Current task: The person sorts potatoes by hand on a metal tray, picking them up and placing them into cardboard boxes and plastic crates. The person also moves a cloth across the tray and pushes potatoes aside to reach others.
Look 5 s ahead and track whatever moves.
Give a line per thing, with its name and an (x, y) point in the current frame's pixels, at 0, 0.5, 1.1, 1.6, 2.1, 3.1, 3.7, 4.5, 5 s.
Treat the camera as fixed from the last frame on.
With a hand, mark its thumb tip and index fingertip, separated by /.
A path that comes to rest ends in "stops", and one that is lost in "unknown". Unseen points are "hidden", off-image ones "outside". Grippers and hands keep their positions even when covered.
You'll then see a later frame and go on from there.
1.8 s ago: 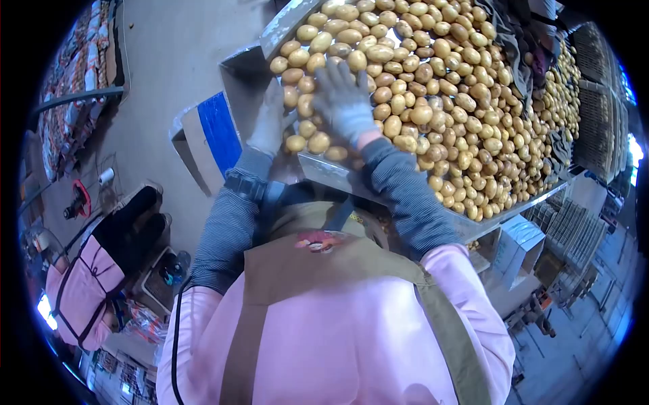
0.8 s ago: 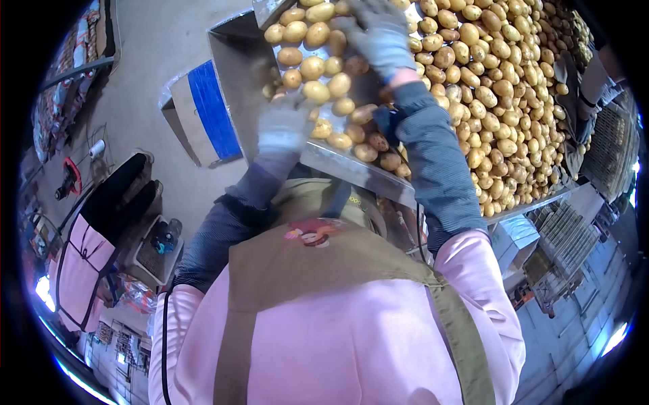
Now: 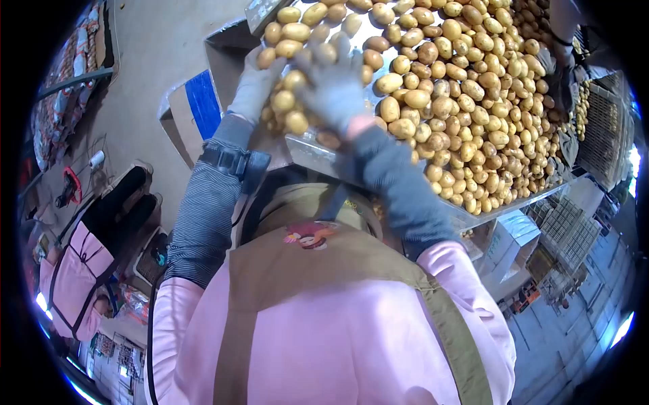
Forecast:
pair of small brownish potatoes: hidden hidden hidden hidden hidden (395, 145) (431, 246) (466, 272) hidden
left hand: (277, 60)/(264, 53) (281, 58)/(265, 48) (281, 74)/(272, 54) (292, 66)/(292, 50) (339, 52)/(350, 35) (384, 142)/(389, 122) (373, 39)/(369, 28) (455, 192)/(474, 184) (393, 106)/(416, 106)
right hand: (300, 84)/(305, 52) (347, 16)/outside (354, 69)/(368, 40) (364, 128)/(390, 94) (364, 42)/(372, 18) (391, 136)/(397, 118) (446, 231)/(441, 218) (474, 273)/(464, 266) (428, 264)/(425, 258)

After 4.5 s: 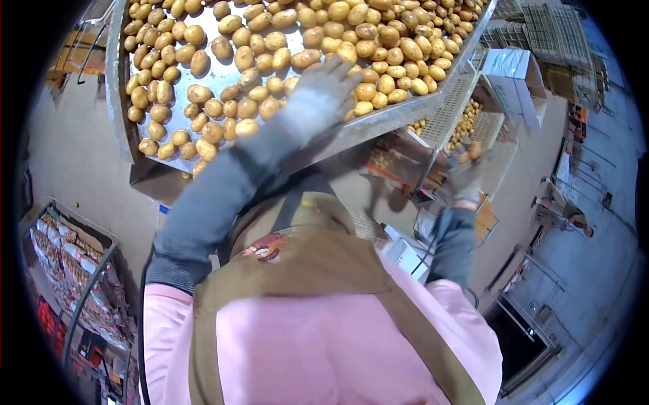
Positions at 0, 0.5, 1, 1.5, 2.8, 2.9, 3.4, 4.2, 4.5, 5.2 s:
left hand: (353, 101)/(363, 75) (236, 105)/(245, 86) (200, 172)/(194, 161) (195, 173)/(190, 163) (203, 106)/(203, 111) (192, 112)/(190, 115) (147, 67)/(149, 56) (217, 60)/(203, 46) (179, 58)/(170, 51) (189, 32)/(182, 26)
right hand: (479, 147)/(463, 149) (441, 172)/(435, 169) (285, 105)/(289, 67) (216, 122)/(208, 116) (209, 95)/(202, 79) (207, 57)/(212, 47) outside (167, 28)/(159, 17) (247, 61)/(232, 41) (243, 58)/(236, 40)

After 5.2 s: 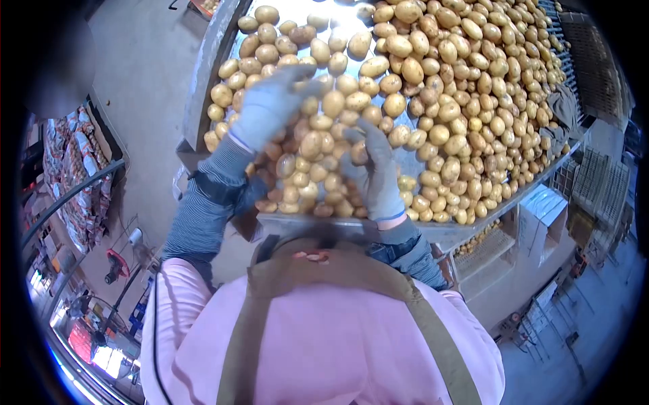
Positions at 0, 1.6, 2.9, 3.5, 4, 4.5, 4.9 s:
small golden potatoes: (359, 153) (434, 278) (459, 328) hidden hidden hidden hidden
small tan potato: hidden hidden hidden hidden hidden (312, 181) (304, 194)
left hand: (321, 88)/(314, 66) (431, 281)/(442, 258) (454, 372)/(464, 365) (471, 258)/(474, 273) (287, 225)/(290, 216) (232, 187)/(228, 173) (284, 208)/(297, 191)
right hand: (355, 153)/(357, 129) (443, 274)/(438, 259) (464, 327)/(463, 317) (479, 277)/(476, 260) (442, 262)/(456, 259) (317, 187)/(314, 171) (306, 192)/(306, 179)

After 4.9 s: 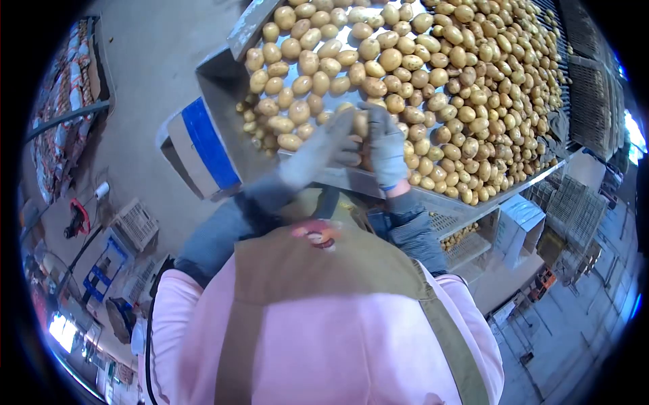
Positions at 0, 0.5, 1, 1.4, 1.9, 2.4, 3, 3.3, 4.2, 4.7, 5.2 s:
small tan potato: (360, 124) (357, 132) (355, 141) hidden hidden hidden hidden hidden hidden hidden hidden
round golden potato: hidden hidden hidden hidden hidden hidden (365, 42) (448, 128) hidden hidden hidden
left hand: (344, 128)/(354, 119) (263, 119)/(265, 118) (303, 129)/(288, 111) (274, 120)/(275, 106) (318, 97)/(302, 85) (262, 111)/(258, 111) (332, 70)/(331, 48) (355, 117)/(366, 96) (260, 83)/(261, 75) (257, 85)/(251, 74) (265, 111)/(260, 99)
right hand: (366, 120)/(365, 110) (319, 81)/(333, 73) (349, 147)/(356, 123) (463, 217)/(472, 210) (378, 97)/(398, 72) (356, 155)/(367, 124) (370, 47)/(366, 36) (462, 132)/(451, 111) (412, 197)/(427, 184) (311, 58)/(317, 40) (382, 154)/(396, 131)

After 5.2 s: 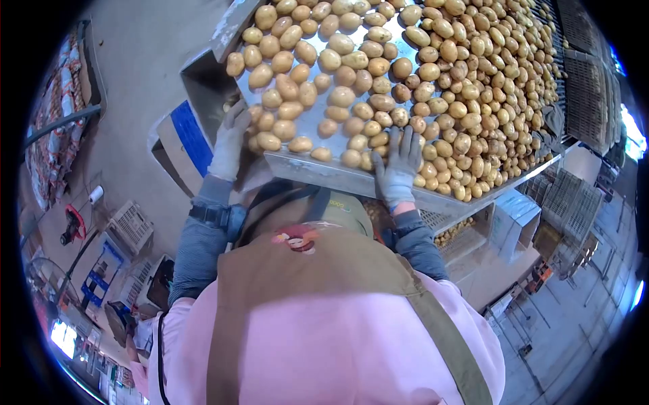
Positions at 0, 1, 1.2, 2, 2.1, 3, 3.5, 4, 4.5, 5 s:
large tan potato: hidden (288, 98) (331, 115) (456, 237) hidden hidden hidden hidden hidden hidden
handful of yellow potatoes: hidden hidden hidden hidden hidden (481, 241) (470, 190) (478, 208) (484, 211) (495, 217)
left hand: (249, 113)/(244, 100) (306, 111)/(292, 73) (345, 142)/(328, 90) (341, 130)/(346, 117) (383, 146)/(388, 135) (458, 179)/(469, 172) (515, 126)/(511, 121) (475, 157)/(489, 151) (514, 179)/(518, 172) (486, 155)/(490, 148)
right hand: (370, 152)/(384, 129) (411, 154)/(433, 137) (379, 152)/(386, 127) (456, 226)/(462, 218) (460, 200)/(470, 190) (491, 237)/(495, 232) (470, 190)/(472, 181) (492, 209)/(485, 190) (492, 211)/(494, 195) (492, 217)/(499, 209)

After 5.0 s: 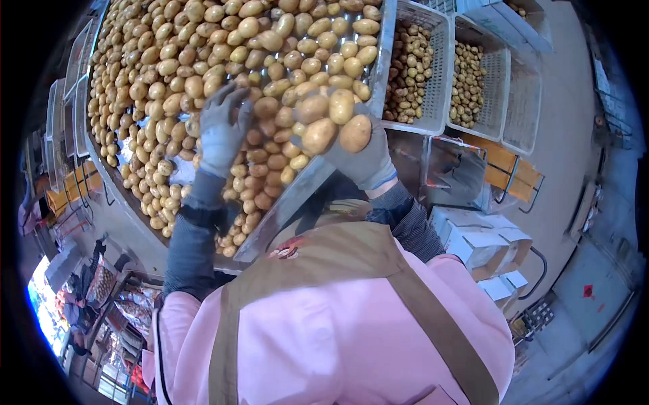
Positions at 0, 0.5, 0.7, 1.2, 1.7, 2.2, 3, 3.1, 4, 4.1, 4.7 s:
handful of yellow potatoes: (333, 122) (261, 166) (248, 184) (255, 181) (501, 47) hidden hidden hidden hidden hidden hidden
round brown potato: hidden (215, 176) (213, 182) (210, 196) (269, 156) (232, 182) (221, 275) (219, 272) hidden hidden hidden
oblong yellow potato: hidden hidden hidden (208, 170) (277, 126) (236, 143) hidden hidden hidden hidden hidden
left hand: (249, 104)/(247, 91) (204, 160)/(220, 153) (231, 160)/(230, 154) (193, 179)/(207, 150) (267, 136)/(282, 104) (223, 167)/(236, 128) (216, 275)/(215, 262) (214, 270)/(216, 262) (226, 188)/(216, 179) (215, 225)/(209, 217) (203, 237)/(196, 230)
right hand: (321, 134)/(326, 105) (263, 191)/(258, 152) (260, 186)/(239, 164) (257, 186)/(238, 162) (490, 41)/(495, 36) (386, 23)/(373, 13) (221, 233)/(202, 221) (210, 233)/(196, 222) (235, 163)/(226, 152) (232, 171)/(226, 162) (406, 119)/(414, 103)

